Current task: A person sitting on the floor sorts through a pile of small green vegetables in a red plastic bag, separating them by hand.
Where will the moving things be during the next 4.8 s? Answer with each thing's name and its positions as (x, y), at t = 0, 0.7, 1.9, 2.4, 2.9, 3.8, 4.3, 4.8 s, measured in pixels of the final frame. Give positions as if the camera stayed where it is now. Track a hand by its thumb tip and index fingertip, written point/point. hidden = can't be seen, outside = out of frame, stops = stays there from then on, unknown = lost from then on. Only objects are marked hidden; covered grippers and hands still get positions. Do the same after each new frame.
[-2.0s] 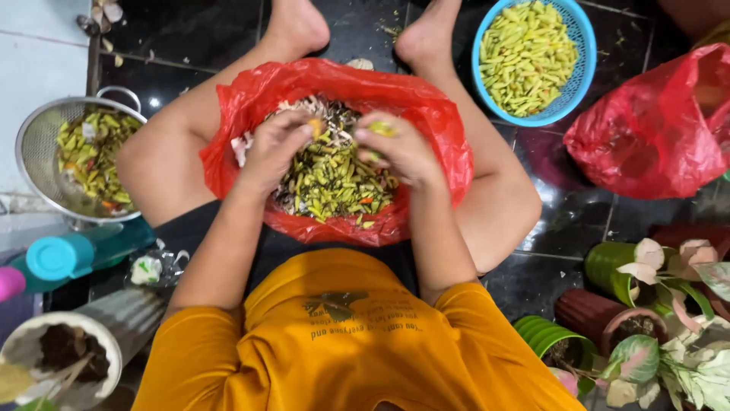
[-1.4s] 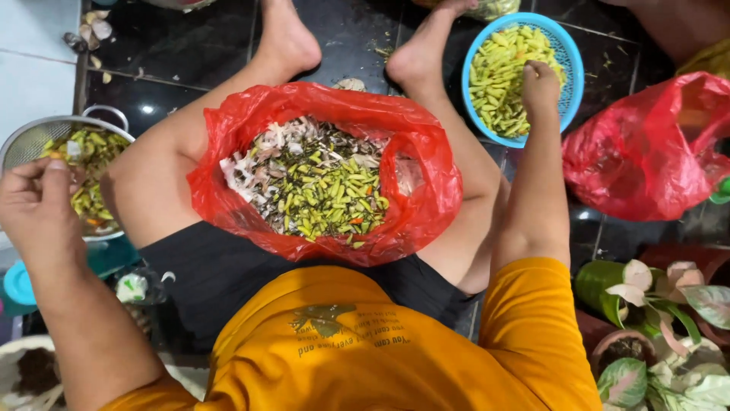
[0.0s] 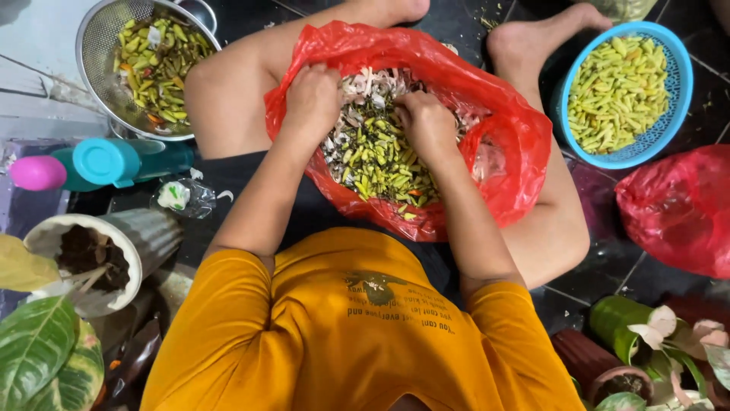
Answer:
handful of green chilies: hidden hidden (430, 114) (416, 111) (404, 109) (406, 111) (410, 119) (451, 107)
left hand: (337, 90)/(337, 94) (357, 106)/(358, 96) (370, 139)/(365, 122) (333, 92)/(342, 83) (353, 118)/(351, 108) (357, 115)/(365, 105) (380, 120)/(374, 113) (401, 117)/(397, 114)
right hand: (397, 108)/(396, 103) (375, 123)/(377, 111) (433, 102)/(434, 91) (402, 116)/(404, 115) (409, 114)/(404, 110) (415, 102)/(414, 97) (391, 114)/(393, 105) (443, 107)/(443, 103)

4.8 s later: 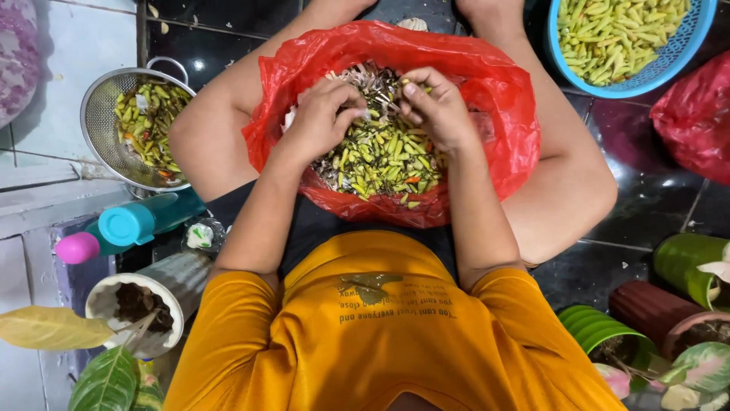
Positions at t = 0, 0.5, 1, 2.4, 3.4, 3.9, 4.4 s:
handful of green chilies: (413, 87) (423, 94) (408, 100) (439, 78) (419, 92) (415, 110) (426, 95)
left hand: (365, 112)/(360, 110) (370, 121)/(373, 114) (381, 116)/(382, 119) (395, 87)/(391, 87) (390, 106)/(388, 99) (392, 117)/(390, 114) (380, 103)/(375, 104)
right hand: (405, 89)/(403, 86) (406, 89)/(409, 89) (393, 97)/(391, 92) (426, 71)/(423, 68) (396, 90)/(396, 83) (411, 83)/(408, 92) (425, 73)/(421, 71)

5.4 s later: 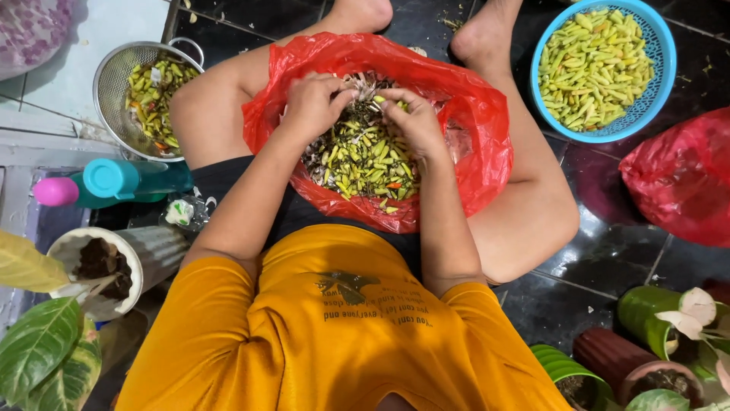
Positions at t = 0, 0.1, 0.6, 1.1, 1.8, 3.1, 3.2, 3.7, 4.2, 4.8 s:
handful of green chilies: (397, 106) (395, 106) (398, 107) (397, 103) (410, 108) (412, 105) (416, 105) (394, 106) (396, 117) (416, 110)
left hand: (357, 94)/(353, 87) (359, 113)/(353, 107) (351, 113)/(352, 106) (374, 111)/(377, 111) (360, 126)/(356, 114) (366, 108)/(373, 108) (365, 110)/(367, 113) (365, 111)/(364, 101) (379, 110)/(383, 72) (372, 156)/(360, 145)
right hand: (383, 106)/(378, 94) (392, 95)/(389, 94) (394, 95)/(392, 93) (382, 96)/(384, 89) (410, 85)/(407, 84) (415, 82)/(409, 83) (419, 83)/(412, 79) (372, 99)/(375, 93) (390, 96)/(391, 99) (415, 83)/(410, 87)

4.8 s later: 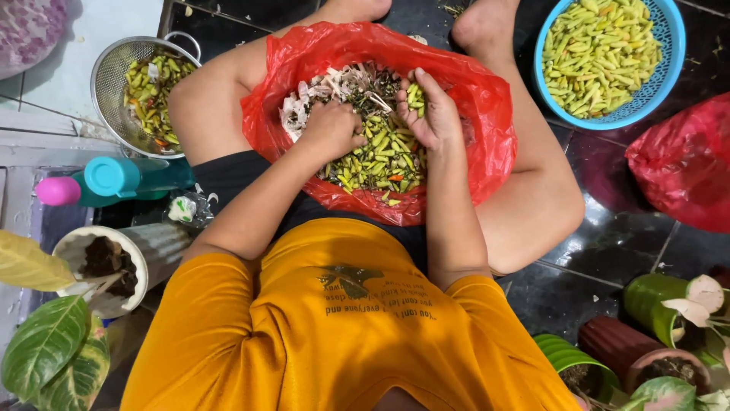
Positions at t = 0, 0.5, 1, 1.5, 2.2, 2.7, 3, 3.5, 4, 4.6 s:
handful of green chilies: (415, 99) (394, 99) (453, 89) (440, 90) (443, 92) (440, 92) (437, 93) (391, 108) (399, 91) (403, 104)
left hand: (372, 147)/(360, 136) (376, 87)/(374, 89) (405, 94)/(404, 94) (394, 102)/(391, 99) (388, 117)/(399, 113) (372, 100)/(379, 100) (378, 128)/(369, 117) (360, 113)/(361, 109) (373, 92)/(379, 91) (348, 119)/(351, 108)
right hand: (413, 71)/(408, 75) (372, 102)/(381, 93) (432, 88)/(438, 85) (423, 86)/(426, 77) (445, 64)/(443, 68) (430, 70)/(437, 67) (430, 69)/(427, 83) (371, 112)/(371, 101) (385, 85)/(382, 79) (397, 88)/(398, 80)

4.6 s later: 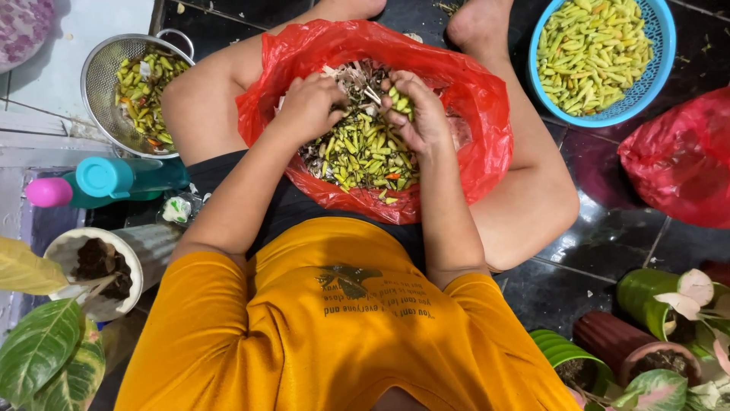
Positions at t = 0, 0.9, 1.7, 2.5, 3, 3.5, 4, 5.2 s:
handful of green chilies: (400, 103) (387, 107) (421, 94) (410, 94) (420, 96) (396, 93) (429, 93) (427, 98)
left hand: (345, 118)/(347, 107) (360, 99)/(354, 112) (373, 124)/(371, 119) (381, 87)/(380, 86) (374, 140)/(368, 126) (376, 102)/(369, 113) (397, 131)/(385, 122) (390, 124)/(386, 116)
right hand: (394, 87)/(395, 79) (365, 107)/(362, 94) (416, 75)/(415, 69) (392, 86)/(399, 84) (424, 67)/(418, 75) (377, 98)/(378, 80) (420, 78)/(426, 65) (426, 73)/(417, 76)

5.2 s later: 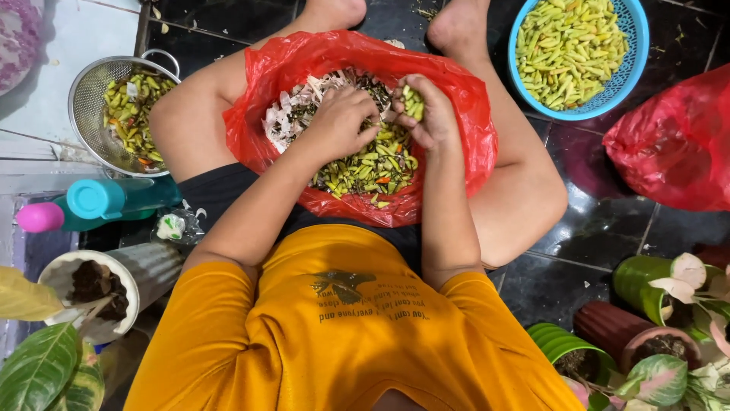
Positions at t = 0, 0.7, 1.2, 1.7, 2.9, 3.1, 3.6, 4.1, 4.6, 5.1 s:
handful of green chilies: (412, 103) (412, 94) (414, 93) (430, 94) (433, 89) (433, 96) (405, 99) (420, 101) (400, 109) (385, 109)
left hand: (377, 129)/(373, 122) (369, 111)/(371, 107) (367, 96)/(367, 86) (384, 139)/(390, 135) (378, 104)/(387, 95) (393, 142)/(396, 135) (386, 101)/(382, 93) (362, 134)/(343, 141) (370, 129)/(362, 124) (364, 118)/(356, 118)
right hand: (409, 78)/(400, 82) (390, 89)/(394, 91) (391, 85)/(391, 84) (414, 79)/(420, 82) (412, 91)/(416, 81) (420, 85)/(420, 69) (386, 101)/(382, 83) (417, 81)/(423, 84) (405, 72)/(397, 88) (367, 114)/(369, 101)

